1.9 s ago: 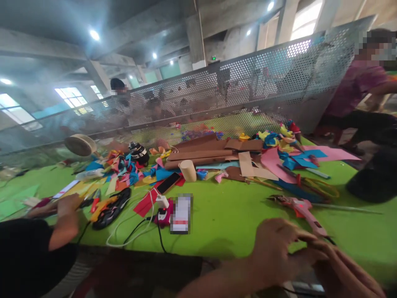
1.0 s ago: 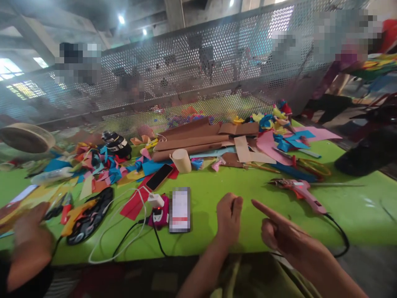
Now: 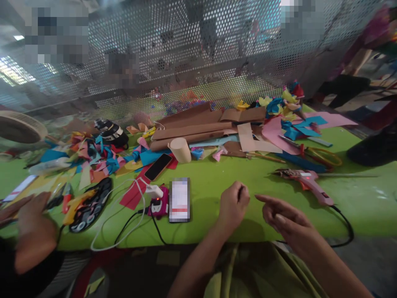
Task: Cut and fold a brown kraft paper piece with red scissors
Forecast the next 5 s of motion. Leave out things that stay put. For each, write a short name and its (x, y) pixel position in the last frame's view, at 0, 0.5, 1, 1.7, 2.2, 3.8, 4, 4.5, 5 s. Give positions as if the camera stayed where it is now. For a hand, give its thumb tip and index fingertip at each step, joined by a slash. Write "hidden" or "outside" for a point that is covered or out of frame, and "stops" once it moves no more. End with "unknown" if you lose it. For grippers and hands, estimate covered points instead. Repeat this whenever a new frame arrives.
brown kraft paper piece: (234, 149) (234, 149) (234, 149) (237, 134) (247, 161) (240, 179) (239, 178) (234, 174) (232, 172)
red-handled scissors: (312, 155) (312, 155) (312, 155) (312, 155) (312, 155) (312, 155) (308, 150) (329, 144) (294, 190)
left hand: (246, 189)/(245, 198) (253, 206)/(256, 204) (242, 166)/(244, 157) (227, 131)/(230, 128) (241, 157)/(233, 142) (231, 175)/(229, 179) (229, 175)/(228, 179) (225, 174)/(224, 177) (224, 173)/(223, 176)
right hand: (273, 213)/(255, 198) (252, 207)/(255, 214) (321, 217)/(307, 215) (280, 213)/(272, 213) (273, 188)/(271, 171) (310, 152)/(303, 150) (305, 152)/(308, 146) (316, 145)/(315, 135) (282, 199)/(272, 180)

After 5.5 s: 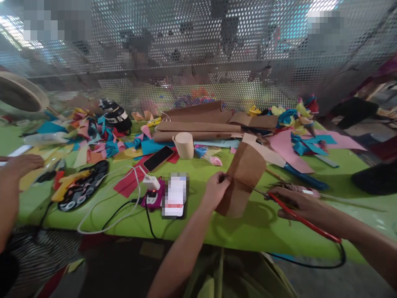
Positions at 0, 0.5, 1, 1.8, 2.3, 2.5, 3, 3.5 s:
red-handled scissors: (287, 208) (286, 208) (287, 205) (281, 209) (281, 207) (280, 207) (276, 206) (276, 204)
right hand: (272, 210)/(263, 196) (271, 209)/(263, 199) (273, 209)/(267, 201) (269, 210)/(261, 201) (269, 212)/(265, 200) (269, 211)/(262, 200) (266, 207)/(262, 201) (263, 205)/(260, 199)

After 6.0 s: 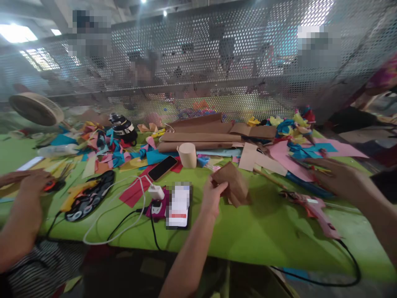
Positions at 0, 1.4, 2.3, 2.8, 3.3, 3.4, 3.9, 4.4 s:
brown kraft paper piece: (231, 184) (232, 188) (246, 181) (246, 183) (246, 186) (245, 189) (241, 194) (240, 196)
red-handled scissors: (316, 170) (325, 176) stops
left hand: (230, 183)/(222, 175) (229, 179)/(224, 177) (247, 187)/(245, 182) (243, 183)/(246, 187) (244, 184)/(238, 182) (240, 182)/(238, 183) (236, 182)/(235, 186) (232, 180)/(233, 183)
right hand: (299, 167)/(294, 164) (243, 192)/(231, 192) (253, 178)/(258, 187) (252, 178)/(254, 177) (248, 181)/(249, 183) (246, 184)/(248, 187) (239, 189)/(241, 193) (237, 191)/(240, 196)

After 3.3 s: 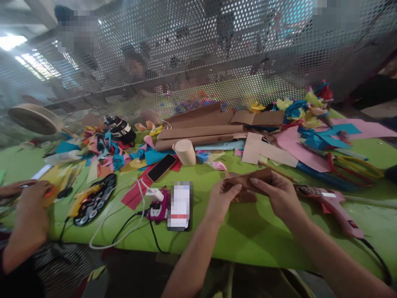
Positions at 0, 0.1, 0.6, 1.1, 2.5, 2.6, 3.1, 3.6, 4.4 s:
brown kraft paper piece: (248, 184) (247, 187) (243, 192) (243, 194) (242, 187) (243, 187) (246, 185) (252, 181) (239, 193)
left hand: (245, 183)/(240, 180) (241, 180)/(240, 181) (237, 180)/(237, 184) (233, 178)/(234, 180) (242, 182)/(238, 185) (241, 181)/(237, 185) (247, 183)/(239, 188) (245, 181)/(235, 193) (231, 176)/(229, 183)
right hand: (250, 179)/(252, 179) (248, 183)/(252, 184) (240, 187)/(244, 191) (239, 190)/(243, 193) (241, 182)/(247, 185) (240, 181)/(246, 184) (248, 176)/(254, 180) (256, 171)/(260, 177) (237, 190)/(244, 195)

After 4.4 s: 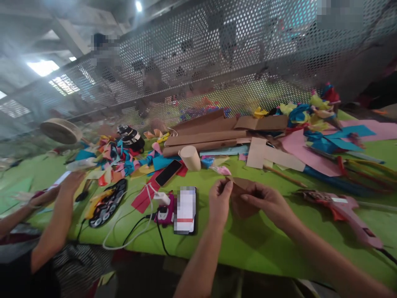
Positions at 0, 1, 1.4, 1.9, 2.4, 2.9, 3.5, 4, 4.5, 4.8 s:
red-handled scissors: (360, 169) (360, 169) (360, 169) (353, 164) (351, 187) (286, 222) (285, 225) stops
left hand: (234, 180)/(232, 187) (231, 180)/(232, 186) (226, 176)/(226, 183) (228, 181)/(229, 186) (228, 180)/(227, 188) (229, 181)/(229, 191) (231, 183)/(230, 194) stops
right hand: (240, 194)/(248, 199) (236, 196)/(247, 200) (277, 180)/(272, 184) (347, 165)/(353, 162) (332, 188)/(321, 167) (271, 230)/(262, 203) (267, 230)/(260, 206) (267, 231)/(259, 211) (265, 229)/(259, 213) (262, 229)/(259, 215)

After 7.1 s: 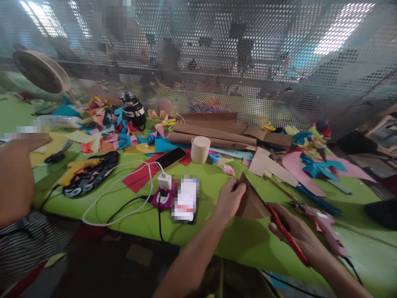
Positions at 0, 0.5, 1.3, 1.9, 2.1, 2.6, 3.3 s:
brown kraft paper piece: (252, 202) (251, 201) (253, 204) (253, 204) (254, 205) (253, 204) (250, 192)
red-handled scissors: (279, 223) (277, 222) (277, 221) (277, 221) (277, 219) (281, 213) (320, 173)
left hand: (246, 185)/(243, 191) (246, 184)/(243, 190) (250, 186)/(246, 192) (251, 186)/(248, 191) (252, 187)/(250, 191) (250, 185)/(249, 188) (248, 180)/(240, 177)
right hand: (265, 222)/(260, 210) (262, 218)/(258, 211) (263, 218)/(257, 209) (261, 217)/(257, 209) (264, 218)/(258, 208) (264, 210)/(260, 206) (315, 169)/(315, 170)

